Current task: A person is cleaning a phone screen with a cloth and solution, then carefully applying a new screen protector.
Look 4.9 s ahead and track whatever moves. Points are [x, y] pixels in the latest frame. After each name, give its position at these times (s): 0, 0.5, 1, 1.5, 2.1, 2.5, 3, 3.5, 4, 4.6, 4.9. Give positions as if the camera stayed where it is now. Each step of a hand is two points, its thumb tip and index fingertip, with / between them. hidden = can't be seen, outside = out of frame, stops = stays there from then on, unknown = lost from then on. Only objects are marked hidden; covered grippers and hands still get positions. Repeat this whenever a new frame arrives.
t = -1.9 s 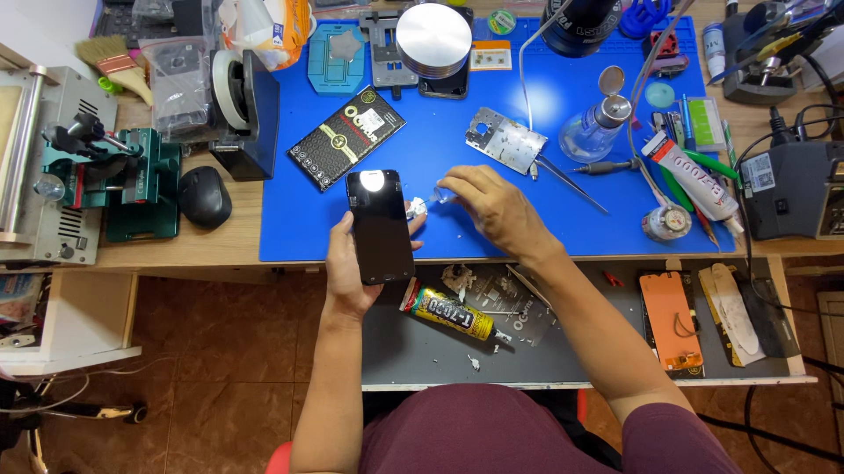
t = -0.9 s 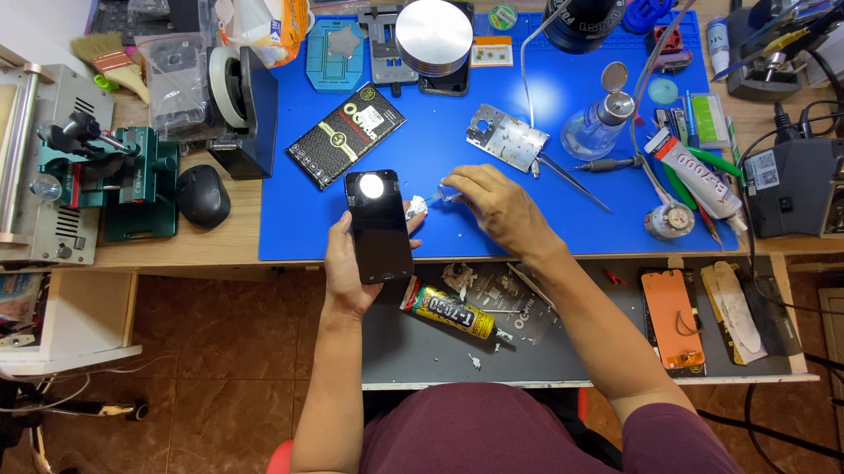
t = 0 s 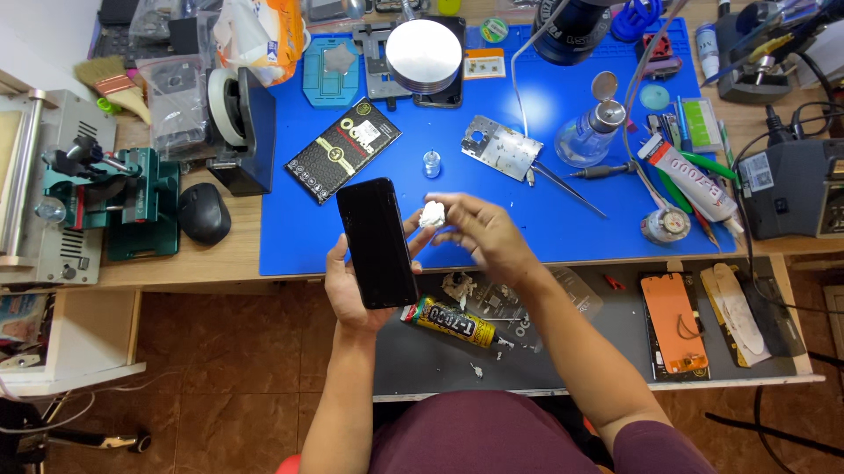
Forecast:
black smartphone: [377, 244] [407, 254] [422, 263] [413, 272] [426, 281] [422, 277] [440, 265] stops
small white cloth wad: [431, 215] [462, 199] [452, 215] [483, 205] [468, 202] [468, 206] [473, 208] [464, 212] [452, 227] [467, 214] [438, 234]
left hand: [346, 241]/[385, 221] [376, 245]/[425, 224] [391, 248]/[447, 237] [389, 254]/[445, 249] [401, 259]/[462, 269] [396, 256]/[459, 262] [421, 278]/[465, 256] [430, 276]/[457, 238] [431, 274]/[451, 234] [420, 264]/[455, 253] [423, 265]/[455, 258]
right hand: [449, 212]/[428, 204] [470, 212]/[461, 193] [460, 232]/[451, 221] [493, 208]/[486, 198] [477, 213]/[466, 207] [475, 222]/[465, 215] [481, 210]/[474, 204] [471, 215]/[466, 208] [457, 230]/[451, 221] [477, 224]/[465, 212] [452, 252]/[439, 247]

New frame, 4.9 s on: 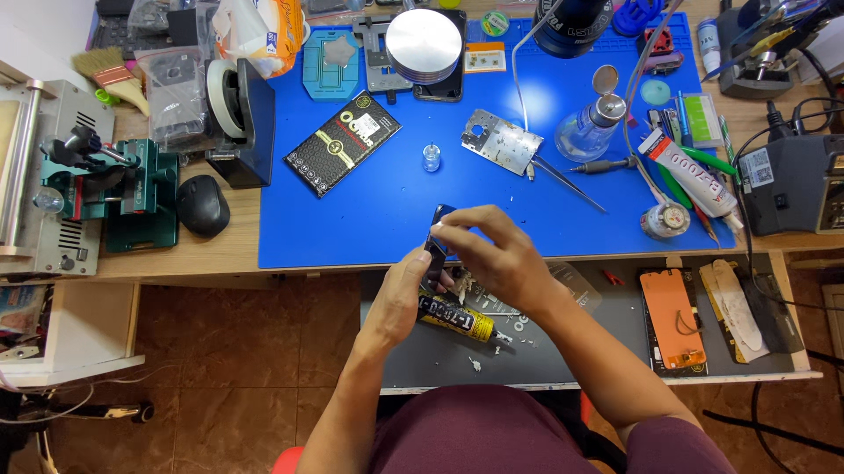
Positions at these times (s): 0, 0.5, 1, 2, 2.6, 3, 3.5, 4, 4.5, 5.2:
black smartphone: [434, 257] [434, 262] [435, 269] [439, 263] [428, 265] [423, 275] [416, 276] [400, 266] [412, 272] [419, 275]
small white cloth wad: [437, 228] [428, 238] [426, 234] [441, 213] [462, 212] [472, 189] [442, 220] [487, 200] [455, 203] [460, 195]
left hand: [422, 259]/[454, 253] [423, 262]/[453, 261] [429, 261]/[458, 292] [431, 266]/[459, 267] [407, 261]/[463, 259] [393, 256]/[454, 260] [391, 256]/[452, 260] [378, 251]/[431, 256] [390, 253]/[437, 260] [391, 258]/[449, 255]
right hand: [451, 245]/[437, 240] [439, 256]/[423, 252] [430, 250]/[425, 244] [442, 226]/[440, 219] [460, 221]/[456, 218] [477, 192]/[468, 182] [449, 222]/[441, 233] [496, 202]/[485, 200] [470, 213]/[454, 215] [466, 201]/[457, 197]

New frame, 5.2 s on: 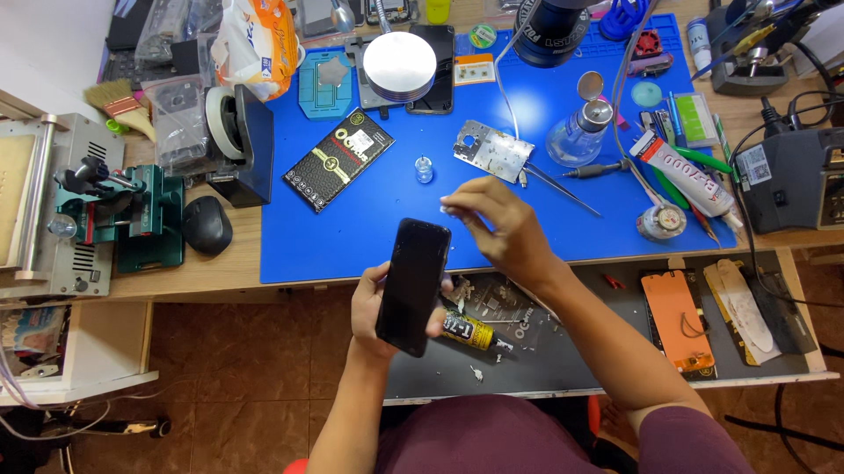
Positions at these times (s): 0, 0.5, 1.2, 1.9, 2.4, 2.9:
black smartphone: [413, 286] [432, 266] [429, 267] [428, 267] [423, 267] [421, 275]
small white cloth wad: [446, 207] [457, 210] [436, 217] [430, 219] [411, 246] [466, 202]
left hand: [385, 270]/[441, 265] [414, 277]/[458, 250] [420, 286]/[457, 272] [415, 290]/[449, 261] [409, 291]/[439, 254] [405, 302]/[447, 263]
right hand: [452, 212]/[443, 208] [463, 217]/[462, 206] [445, 221]/[439, 216] [435, 225]/[429, 222] [417, 252]/[410, 243] [470, 202]/[464, 200]

